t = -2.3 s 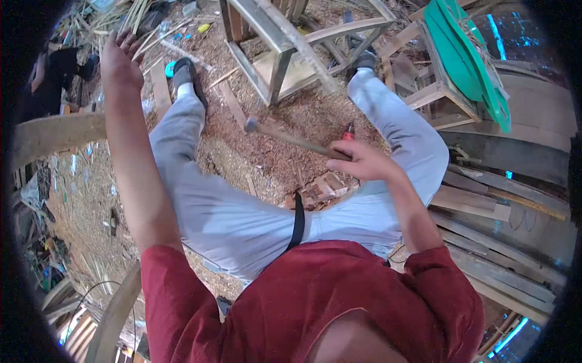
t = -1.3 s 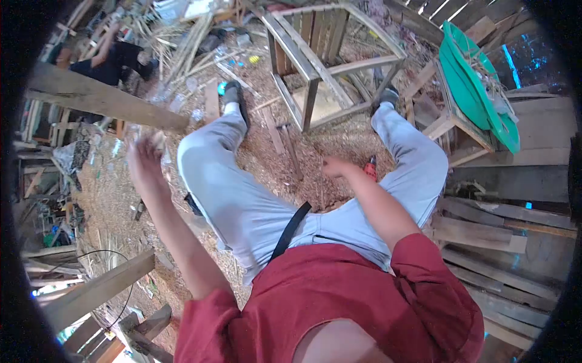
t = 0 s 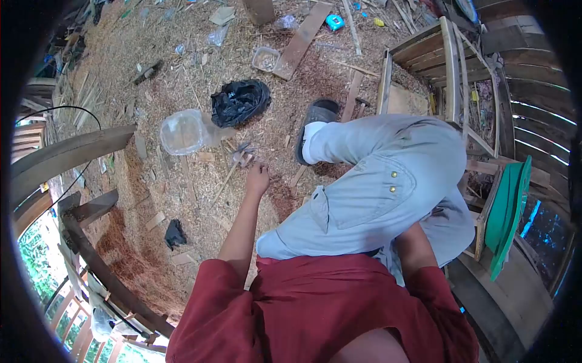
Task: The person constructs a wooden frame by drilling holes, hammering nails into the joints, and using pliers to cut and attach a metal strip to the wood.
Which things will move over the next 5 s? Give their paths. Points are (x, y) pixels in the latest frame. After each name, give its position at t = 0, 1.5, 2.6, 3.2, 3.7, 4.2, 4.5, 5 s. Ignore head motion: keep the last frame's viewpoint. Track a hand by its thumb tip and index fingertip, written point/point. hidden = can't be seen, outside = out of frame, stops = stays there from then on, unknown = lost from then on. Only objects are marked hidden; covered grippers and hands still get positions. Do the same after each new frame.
green and yellow pliers: hidden hidden (434, 98) (428, 91) (434, 89) (441, 113) (447, 148) (489, 232)
slatted wooden frame: (436, 91) (436, 91) (437, 101) (437, 95) (435, 97) (445, 97) (451, 102) (451, 99)
long thin wooden strip: (465, 86) (465, 86) (444, 98) (434, 94) (431, 92) (428, 107) (434, 105) (442, 98)
left hand: (265, 166)/(264, 167) (471, 73)/(461, 70) (483, 106)/(481, 93) (475, 106)/(475, 92) (470, 95)/(473, 83) (471, 97)/(475, 84) (469, 96)/(467, 74) (470, 97)/(450, 79)
right hand: (373, 180)/(377, 175) (397, 166)/(396, 164) (432, 106)/(435, 105) (426, 96)/(424, 98) (434, 93)/(430, 99) (440, 119)/(435, 116) (445, 151)/(440, 147) (472, 231)/(478, 222)

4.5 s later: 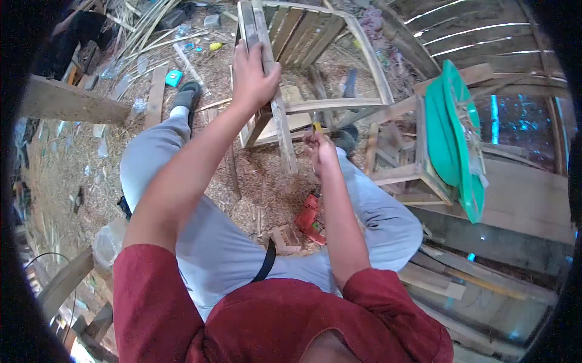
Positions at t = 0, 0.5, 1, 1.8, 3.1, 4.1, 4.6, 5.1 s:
green and yellow pliers: (316, 128) (383, 217) (330, 141) (293, 121) (313, 99) (292, 111) (294, 119) (290, 120)
slatted wooden frame: (311, 73) (301, 78) (290, 73) (282, 61) (287, 62) (283, 64) (284, 61) (291, 59)
long thin wooden strip: (276, 95) (280, 85) (278, 82) (279, 80) (279, 84) (281, 85) (279, 83) (276, 89)
left hand: (276, 64)/(260, 44) (278, 65)/(257, 62) (279, 66)/(260, 63) (277, 67)/(258, 65) (278, 64)/(256, 63) (277, 63)/(257, 64) (278, 66)/(257, 65) (278, 67)/(237, 39)
right hand: (317, 132)/(310, 132) (354, 226)/(364, 208) (354, 155)/(328, 149) (324, 115)/(312, 134) (315, 112)/(313, 99) (314, 125)/(307, 95) (303, 141)/(299, 131) (300, 136)/(298, 143)

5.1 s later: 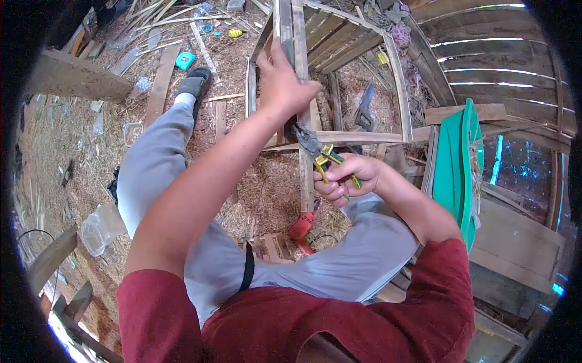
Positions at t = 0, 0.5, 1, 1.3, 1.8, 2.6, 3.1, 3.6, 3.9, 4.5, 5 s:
green and yellow pliers: (321, 156) (320, 154) (312, 164) (301, 177) (299, 177) (302, 171) (296, 177) (311, 212) (303, 252) (272, 191) (292, 148)
slatted wooden frame: (327, 77) (331, 77) (324, 82) (322, 94) (323, 83) (322, 86) (321, 92) (326, 90) (328, 99) (324, 116) (330, 113)
long thin wooden strip: (303, 104) (303, 113) (306, 111) (309, 108) (304, 99) (306, 97) (307, 99) (310, 95) (306, 104) (301, 108) (312, 105)
left hand: (311, 83)/(271, 40) (308, 76)/(301, 38) (306, 75)/(300, 39) (308, 82)/(298, 42) (316, 74)/(304, 67) (310, 76)/(299, 72) (315, 77)/(303, 71) (316, 67)/(303, 69) (307, 58)/(285, 61) (299, 108)/(287, 98) (313, 119)/(288, 96)
right hand: (328, 175)/(323, 180) (314, 179)/(332, 185) (308, 185)/(321, 193) (299, 187)/(311, 203) (312, 177)/(313, 196) (310, 187)/(325, 199) (325, 187)/(331, 182) (339, 211)/(346, 204) (306, 260)/(317, 245) (270, 199)/(277, 195) (330, 157)/(323, 156)

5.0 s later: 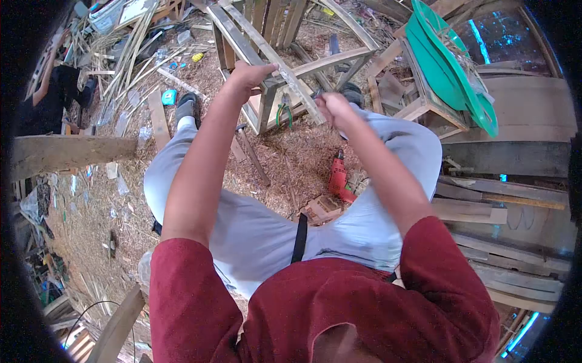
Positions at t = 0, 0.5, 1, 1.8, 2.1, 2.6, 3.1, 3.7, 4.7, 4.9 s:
left hand: (279, 65)/(255, 64) (275, 65)/(264, 65) (278, 76)/(261, 67) (263, 66)/(267, 69) (270, 64)/(265, 71) (268, 63)/(264, 71) (269, 63)/(266, 70) (273, 64)/(268, 71) (279, 61)/(268, 68) (278, 60)/(267, 68)
right hand: (318, 95)/(314, 99) (295, 89)/(298, 94) (299, 85)/(305, 86) (293, 91)/(297, 96) (292, 90)/(296, 97) (290, 92)/(292, 97) (292, 93)/(294, 98) (296, 89)/(299, 95) (292, 96)/(294, 100) (292, 97)/(293, 101)

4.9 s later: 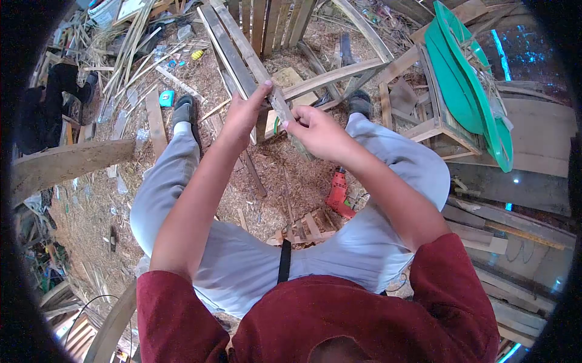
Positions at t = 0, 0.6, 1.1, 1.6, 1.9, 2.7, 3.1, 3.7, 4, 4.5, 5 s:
slatted wooden frame: (293, 65) (291, 65) (291, 65) (294, 65) (295, 57) (280, 67) stops
long thin wooden strip: (264, 78) (271, 76) (262, 80) (264, 79) (266, 79) (263, 51) stops
left hand: (269, 81)/(260, 84) (261, 78)/(257, 84) (260, 77)/(258, 84) (264, 77)/(261, 85) (262, 77)/(255, 86) (168, 317)/(169, 307) (174, 257)/(176, 253) (163, 204)/(161, 202) (149, 187)/(147, 186) (150, 174)/(149, 173) (153, 175)/(151, 173)
right hand: (284, 125)/(286, 126) (293, 118)/(293, 122) (283, 126)/(284, 130) (288, 114)/(286, 125) (301, 95)/(291, 117) (295, 167)/(303, 166) (270, 203)/(273, 199) (242, 179)/(245, 177) (233, 174)/(235, 172) (216, 166)/(217, 166) (222, 163)/(223, 163)

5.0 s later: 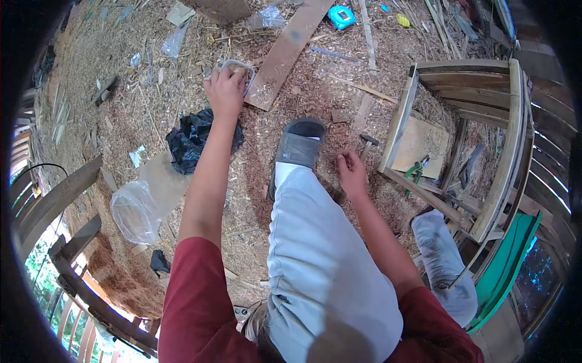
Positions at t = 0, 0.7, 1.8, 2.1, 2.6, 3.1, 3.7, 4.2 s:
left hand: (242, 80)/(242, 73) (234, 80)/(231, 70) (229, 76)/(225, 71) (227, 75)/(219, 71) (228, 77)/(225, 72) (230, 72)/(227, 70) (220, 71)/(224, 69) (224, 75)/(226, 72)

